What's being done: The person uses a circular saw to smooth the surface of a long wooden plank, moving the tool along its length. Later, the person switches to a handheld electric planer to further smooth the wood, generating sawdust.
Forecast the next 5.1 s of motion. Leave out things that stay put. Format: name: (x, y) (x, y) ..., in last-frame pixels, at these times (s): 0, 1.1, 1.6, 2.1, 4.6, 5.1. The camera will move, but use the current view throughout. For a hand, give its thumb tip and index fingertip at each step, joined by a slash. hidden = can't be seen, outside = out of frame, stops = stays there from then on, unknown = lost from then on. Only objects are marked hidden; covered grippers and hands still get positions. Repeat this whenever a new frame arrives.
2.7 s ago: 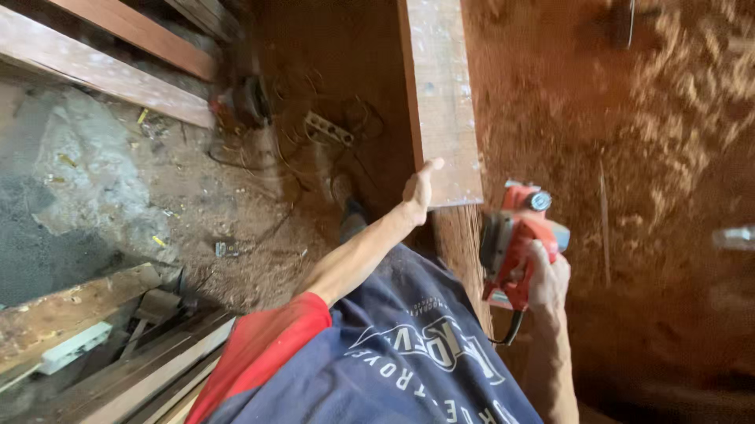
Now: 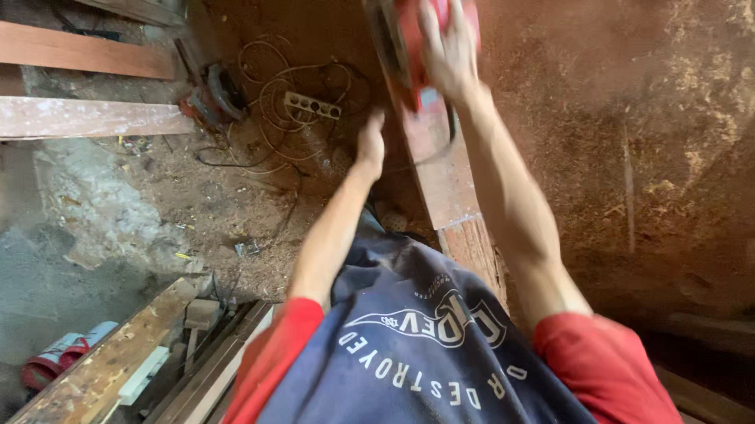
red electric hand planer: hidden (432, 1) (452, 69) (423, 45) hidden (417, 142)
left hand: (377, 109)/(384, 108) (380, 56)/(386, 59) (375, 49)/(379, 52) (378, 98)/(399, 100) (406, 159)/(419, 162) (403, 159)/(418, 162)

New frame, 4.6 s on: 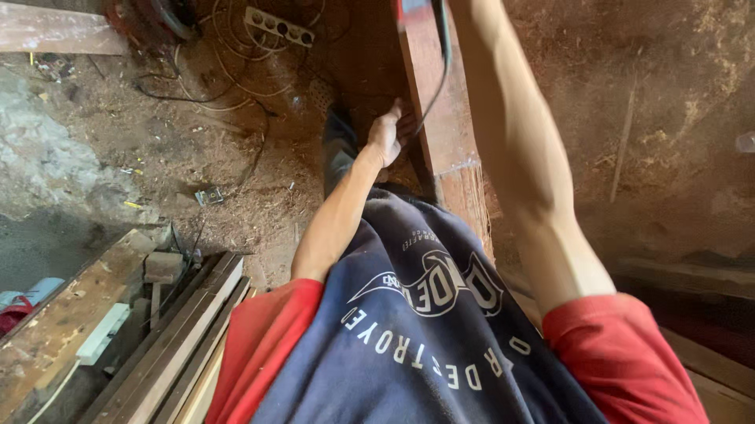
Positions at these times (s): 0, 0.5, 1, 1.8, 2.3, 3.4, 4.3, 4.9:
red electric hand planer: hidden (431, 78) (468, 33) (489, 95) (499, 127) outside outside outside
left hand: (398, 101)/(412, 105) (396, 100)/(412, 105) (388, 53)/(386, 56) outside outside/(388, 4) (376, 32)/(404, 27) (401, 114)/(396, 111) outside

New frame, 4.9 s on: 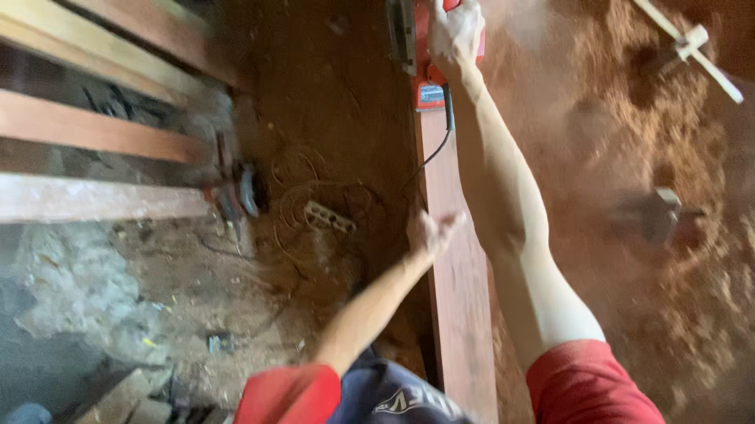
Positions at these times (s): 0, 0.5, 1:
left hand: (464, 215)/(433, 212) (457, 213)/(421, 191) (458, 356)/(427, 316)

